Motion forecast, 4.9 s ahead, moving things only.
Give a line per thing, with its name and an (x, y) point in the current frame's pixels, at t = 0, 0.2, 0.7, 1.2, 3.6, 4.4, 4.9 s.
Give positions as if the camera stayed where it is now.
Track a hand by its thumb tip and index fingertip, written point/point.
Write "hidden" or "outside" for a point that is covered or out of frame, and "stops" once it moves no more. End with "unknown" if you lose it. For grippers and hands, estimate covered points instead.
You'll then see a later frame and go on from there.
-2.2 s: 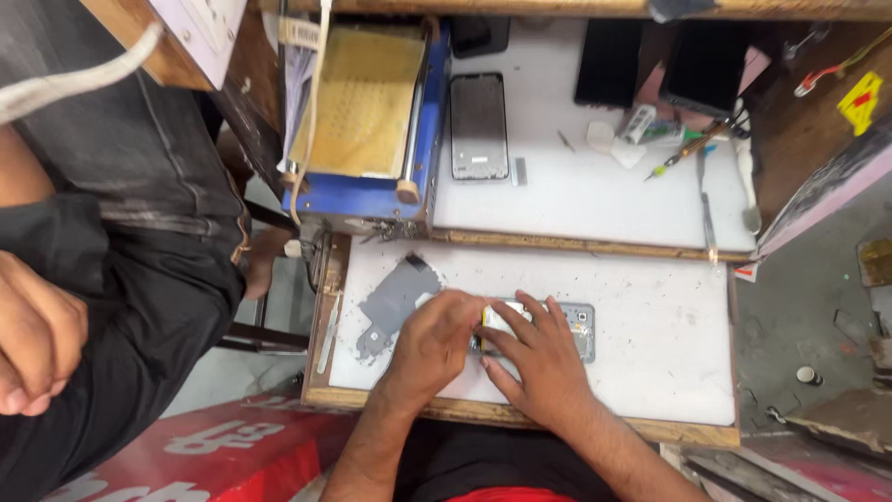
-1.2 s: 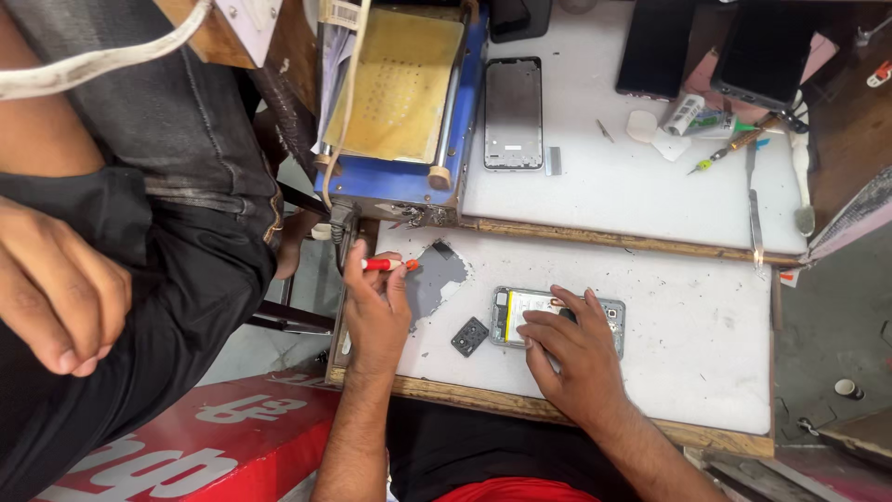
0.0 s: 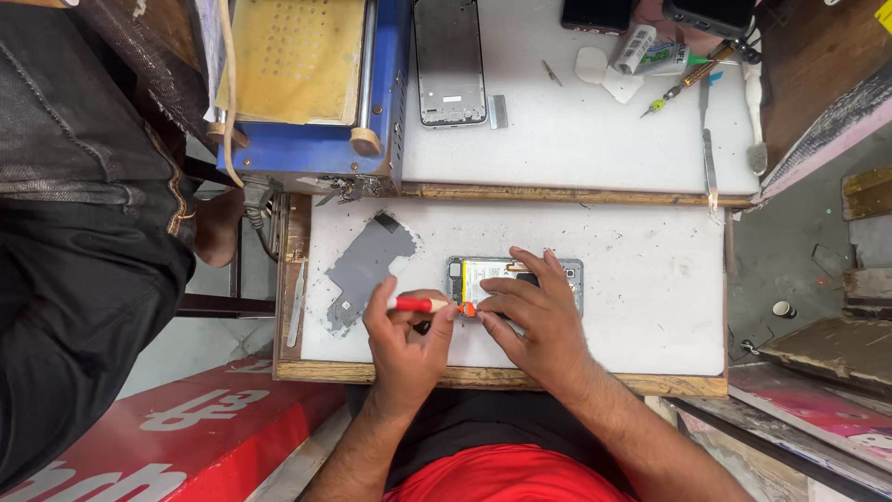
red and white precision screwdriver with orange tip ring: (431, 305) (440, 318) (430, 321) (429, 320) hidden (448, 320) (306, 316)
left hand: (449, 313)/(395, 282) (459, 317)/(416, 301) (447, 317)/(410, 306) (441, 316)/(407, 306) (471, 333)/(483, 320) (462, 335)/(472, 323) (331, 316)/(267, 313)
right hand: (485, 317)/(485, 307) (484, 320)/(485, 309) (486, 321)/(482, 294) (503, 313)/(485, 299) (754, 392)/(777, 377) (510, 376)/(498, 352) (512, 371)/(503, 354)

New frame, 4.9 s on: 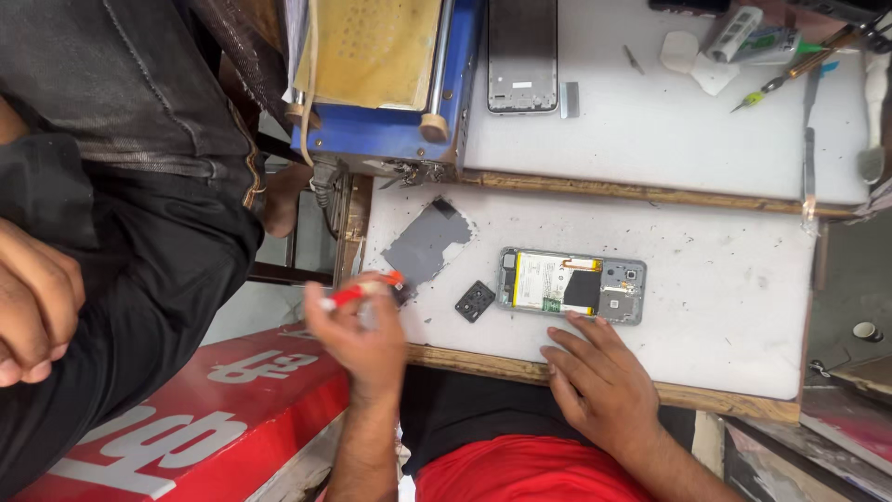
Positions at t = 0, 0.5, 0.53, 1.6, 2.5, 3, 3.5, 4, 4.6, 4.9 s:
red and white precision screwdriver with orange tip ring: (360, 290) (342, 289) (342, 289) (490, 331) (490, 331) (489, 326) (467, 292) (474, 283) (492, 281) (501, 279)
left hand: (382, 293)/(325, 283) (358, 288)/(296, 275) (359, 287)/(296, 275) (506, 339)/(455, 316) (511, 341)/(459, 307) (510, 332)/(456, 303) (483, 292)/(445, 275) (487, 287)/(453, 264) (507, 285)/(525, 260) (503, 285)/(503, 262)
right hand: (556, 368)/(549, 350) (561, 367)/(552, 350) (561, 367)/(551, 350) (538, 341)/(539, 325) (545, 348)/(545, 337) (538, 347)/(542, 319) (543, 340)/(539, 322) stops

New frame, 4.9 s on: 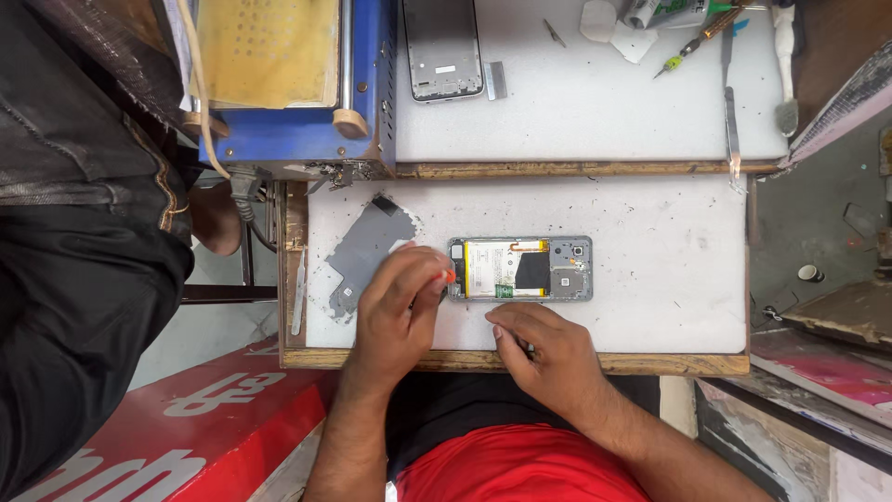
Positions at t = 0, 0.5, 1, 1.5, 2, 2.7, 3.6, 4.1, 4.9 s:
red and white precision screwdriver with orange tip ring: (445, 276) (444, 277) (446, 280) (440, 278) (411, 287) (455, 304) (462, 315) (426, 312) (465, 345)
left hand: (449, 281)/(443, 258) (443, 282)/(438, 256) (451, 287)/(443, 261) (442, 282)/(435, 262) (417, 292)/(389, 252) (450, 308)/(436, 253) (458, 324)/(446, 276) (426, 323)/(385, 278) (479, 350)/(444, 334)
right hand: (500, 331)/(493, 316) (499, 333)/(493, 318) (500, 332)/(493, 318) (498, 331)/(492, 318) (505, 331)/(499, 316) (505, 338)/(501, 325) (520, 339)/(519, 339) (509, 335)/(505, 325) (506, 341)/(508, 329)

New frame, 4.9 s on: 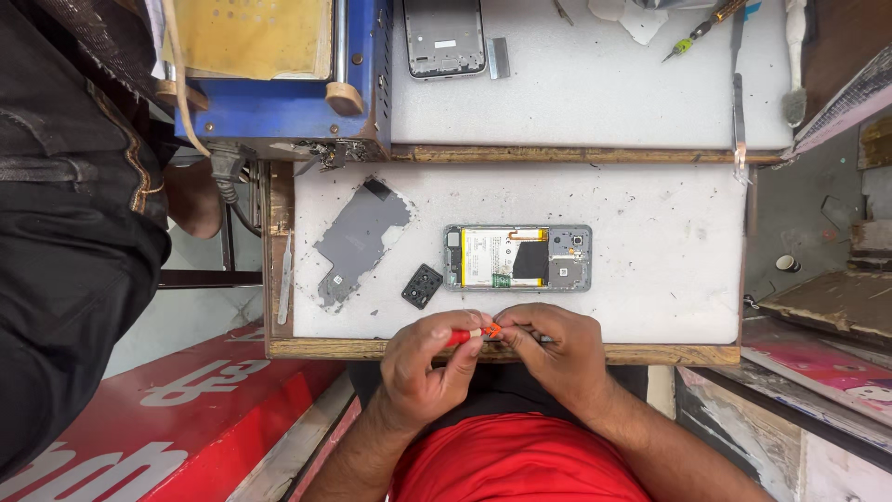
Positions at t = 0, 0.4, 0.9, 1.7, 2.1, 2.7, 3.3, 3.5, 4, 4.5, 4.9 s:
red and white precision screwdriver with orange tip ring: (467, 335) (467, 339) (419, 298) (441, 296) (444, 292) (449, 286) (450, 288) (348, 278) (275, 276) (271, 279) (404, 252)
left hand: (480, 339)/(446, 323) (484, 331)/(462, 336) (438, 293)/(394, 293) (453, 305)/(441, 300) (448, 304)/(453, 287) (448, 297)/(447, 276) (447, 289)/(443, 277) (371, 274)/(323, 260) (294, 271)/(223, 260) (288, 274)/(212, 268) (417, 258)/(352, 220)
right hand: (504, 329)/(506, 317) (499, 333)/(502, 303) (504, 327)/(502, 315) (502, 328)/(501, 319) (502, 328)/(497, 318) (500, 326)/(496, 316) (499, 328)/(495, 318) (504, 332)/(500, 322) (629, 266)/(622, 256) (616, 263)/(610, 252) (611, 262)/(607, 251)

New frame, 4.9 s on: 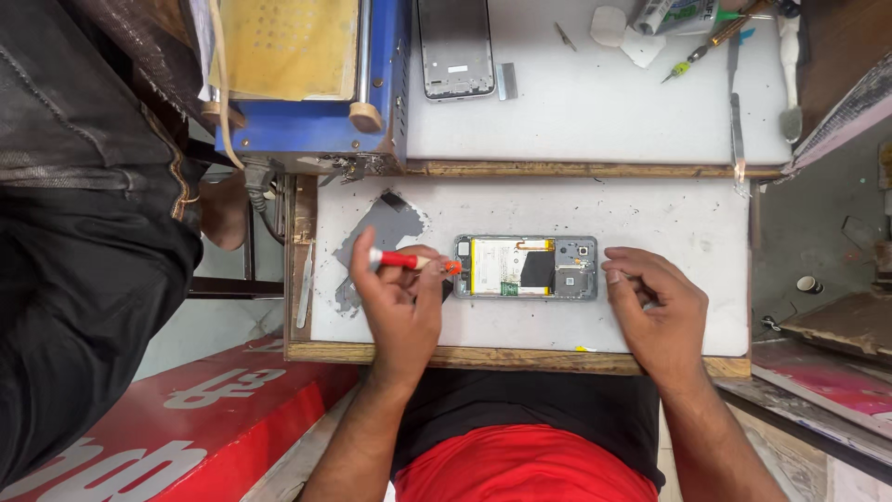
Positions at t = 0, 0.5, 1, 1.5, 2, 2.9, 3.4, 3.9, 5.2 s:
left hand: (426, 267)/(366, 230) (435, 252)/(379, 217) (436, 254)/(375, 221) (437, 253)/(376, 220) (438, 251)/(378, 218) (435, 254)/(379, 222) (437, 253)/(381, 220) stops

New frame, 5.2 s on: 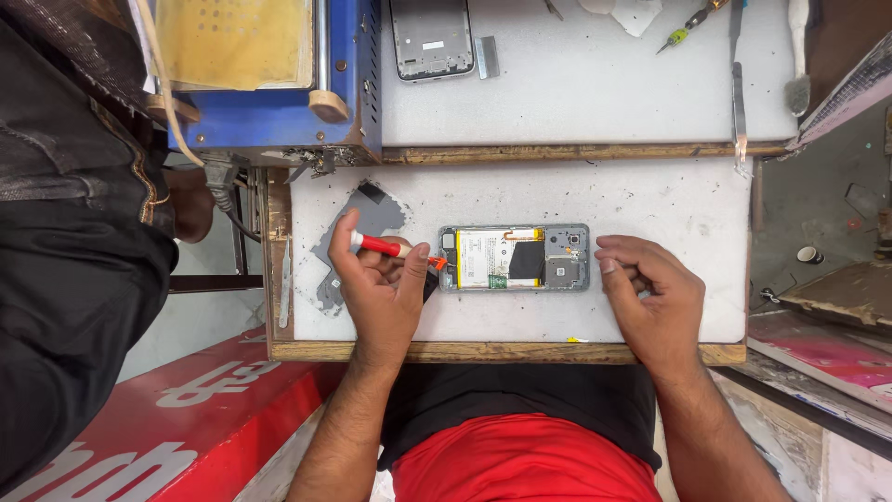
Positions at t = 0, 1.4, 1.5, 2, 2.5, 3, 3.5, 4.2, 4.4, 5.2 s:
red and white precision screwdriver with orange tip ring: (397, 250) (453, 272) (454, 272) hidden hidden hidden hidden (417, 267) (430, 272) (516, 250)
left hand: (422, 250)/(357, 214) (460, 280)/(475, 269) (461, 281)/(476, 266) (457, 283)/(472, 264) (461, 274)/(485, 254) (451, 266)/(451, 239) (449, 265)/(441, 239) (439, 263)/(401, 245) (456, 267)/(409, 247) (532, 254)/(500, 218)
right hand: (608, 259)/(602, 251) (606, 259)/(601, 249) (606, 258)/(601, 249) (609, 258)/(603, 248) (607, 257)/(603, 248) (524, 297)/(516, 280) (466, 331)/(456, 308) (487, 322)/(478, 306) (525, 299)/(517, 281) (586, 287)/(570, 266)

